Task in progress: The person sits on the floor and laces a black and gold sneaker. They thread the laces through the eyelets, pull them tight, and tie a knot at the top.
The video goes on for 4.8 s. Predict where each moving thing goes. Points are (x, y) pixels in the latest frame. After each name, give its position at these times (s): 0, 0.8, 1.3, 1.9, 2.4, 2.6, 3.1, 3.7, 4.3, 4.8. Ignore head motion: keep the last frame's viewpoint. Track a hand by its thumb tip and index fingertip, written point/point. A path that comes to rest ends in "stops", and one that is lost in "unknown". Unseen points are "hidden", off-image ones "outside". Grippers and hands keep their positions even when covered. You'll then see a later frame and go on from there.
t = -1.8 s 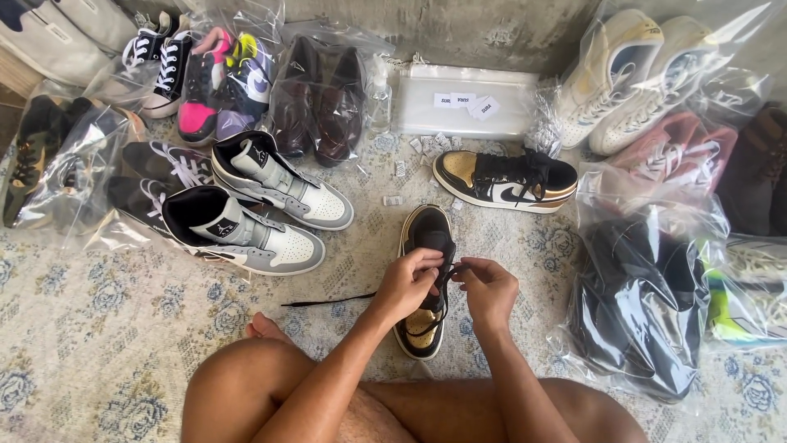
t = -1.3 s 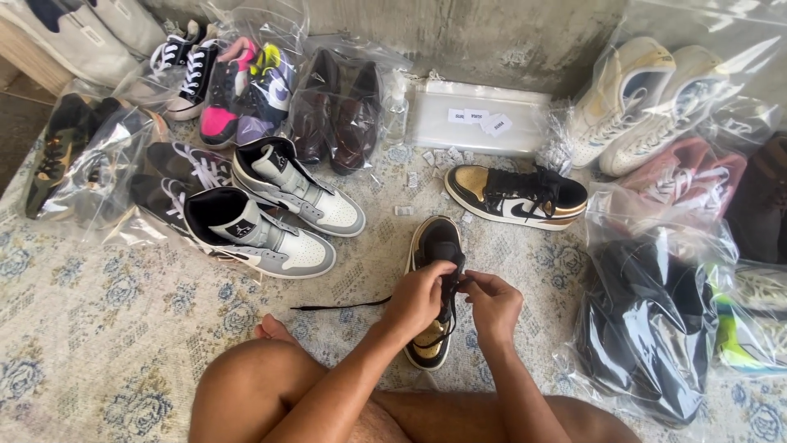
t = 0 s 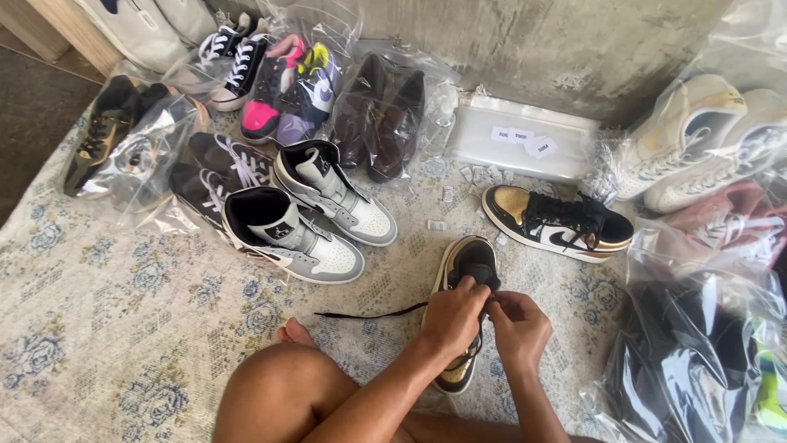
black shoelace: (480, 310) (479, 306) (464, 291) (460, 303) (486, 309) (488, 309) (491, 309) (501, 313) (496, 317) (481, 320)
left hand: (474, 303)/(481, 290) (452, 292)/(467, 286) (425, 272)/(436, 269) (427, 275)/(435, 270) (429, 273)/(435, 266) (429, 275)/(435, 266) (453, 284)/(464, 279) (479, 314)/(490, 318) (490, 328)/(483, 325) (478, 299)/(477, 290)
right hand: (493, 307)/(499, 297) (490, 299)/(494, 296) (489, 301)/(492, 298) (481, 332)/(473, 331) (508, 360)/(522, 355) (527, 349)/(534, 347) (529, 333)/(533, 334) (535, 318)/(536, 335) (510, 310)/(517, 339) (501, 312)/(501, 301)

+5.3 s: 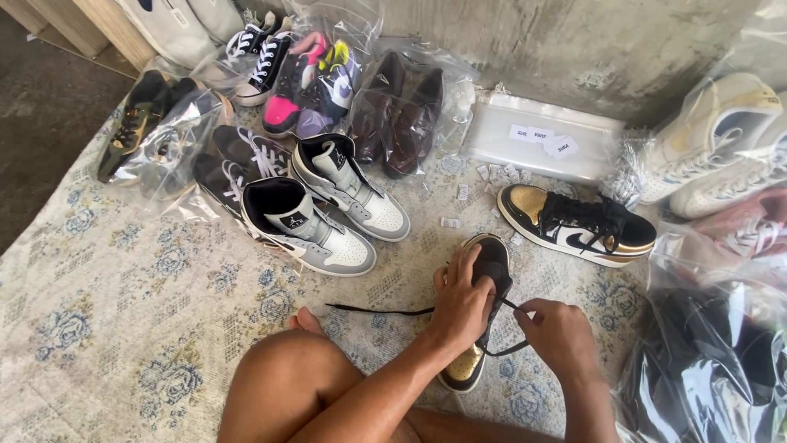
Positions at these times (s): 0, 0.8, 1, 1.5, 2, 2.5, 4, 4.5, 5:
black shoelace: (499, 315) (503, 314) (506, 312) (508, 295) (508, 302) (500, 314) (502, 310) (510, 304) (511, 305)
left hand: (489, 296)/(485, 294) (479, 284)/(477, 281) (478, 281)/(475, 279) (477, 281)/(473, 278) (476, 278)/(472, 275) (473, 272)/(472, 269) (494, 294)/(493, 292) (490, 287)/(486, 288) (484, 282)/(480, 283)
right hand: (522, 317)/(523, 313) (528, 317)/(530, 318) (537, 310)/(540, 312) (575, 280)/(559, 277) (557, 284)/(550, 293) (510, 322)/(514, 325) (513, 303)/(513, 304) (533, 294)/(533, 311) (536, 290)/(535, 303)

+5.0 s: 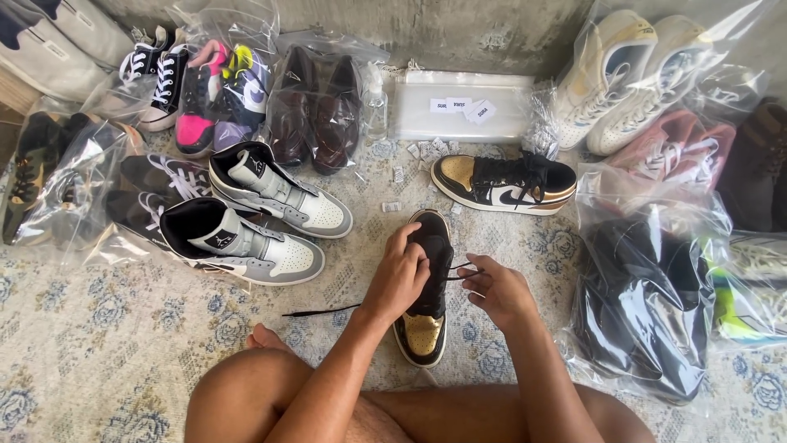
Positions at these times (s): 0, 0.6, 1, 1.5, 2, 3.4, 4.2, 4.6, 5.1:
left hand: (423, 260)/(420, 261) (407, 246)/(408, 242) (438, 271)/(442, 260) (436, 269)/(440, 256) (437, 270)/(440, 263) (437, 269)/(444, 252) (440, 272)/(444, 261) (441, 268)/(442, 265) (439, 266)/(438, 265)
right hand: (472, 256)/(474, 268) (454, 281)/(465, 262) (459, 279)/(461, 277) (468, 268)/(466, 282) (486, 263)/(478, 268) (470, 271)/(464, 276) (465, 273)/(457, 276) (460, 272)/(453, 278) (451, 278)/(458, 271)

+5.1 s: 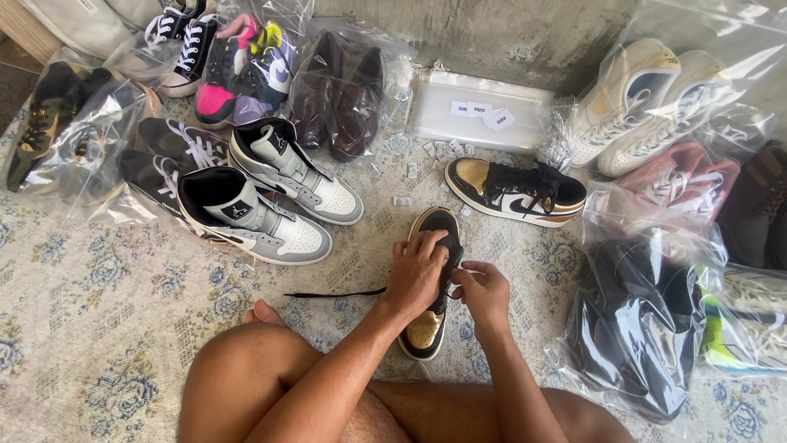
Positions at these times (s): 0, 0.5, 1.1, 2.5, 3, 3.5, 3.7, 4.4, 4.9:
black shoelace: (450, 283) (433, 276) (431, 273) (430, 276) (430, 271) stops
left hand: (443, 259)/(443, 258) (424, 237)/(427, 237) (409, 229)/(414, 228) (412, 230)/(416, 233) (415, 225)/(419, 229) stops
right hand: (455, 271)/(462, 266) (463, 270)/(469, 264) (454, 277)/(463, 266) (461, 263)/(463, 258) (439, 245)/(437, 232) (448, 247)/(442, 246) (446, 253)/(441, 253) (438, 256)/(439, 249) (447, 244)/(441, 247)

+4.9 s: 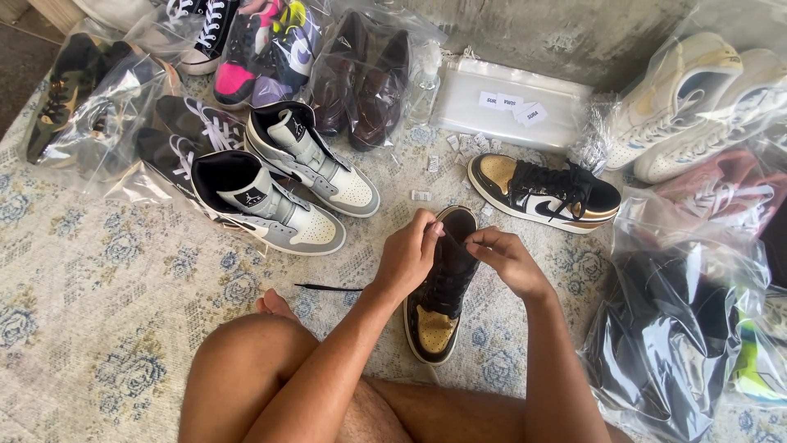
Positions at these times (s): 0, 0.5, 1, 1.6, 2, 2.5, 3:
black shoelace: (444, 276) (463, 284) (471, 297) (445, 283) (448, 281) (455, 281) (456, 281)
left hand: (439, 226)/(435, 230) (505, 326)/(491, 339) (449, 271)/(429, 258) (429, 260)/(421, 264) (438, 247)/(442, 258) (447, 250)/(440, 238) (447, 273)/(446, 270)
right hand: (469, 248)/(462, 250) (470, 246)/(462, 245) (468, 242)/(461, 248) (465, 241)/(459, 248) (458, 239)/(459, 246) stops

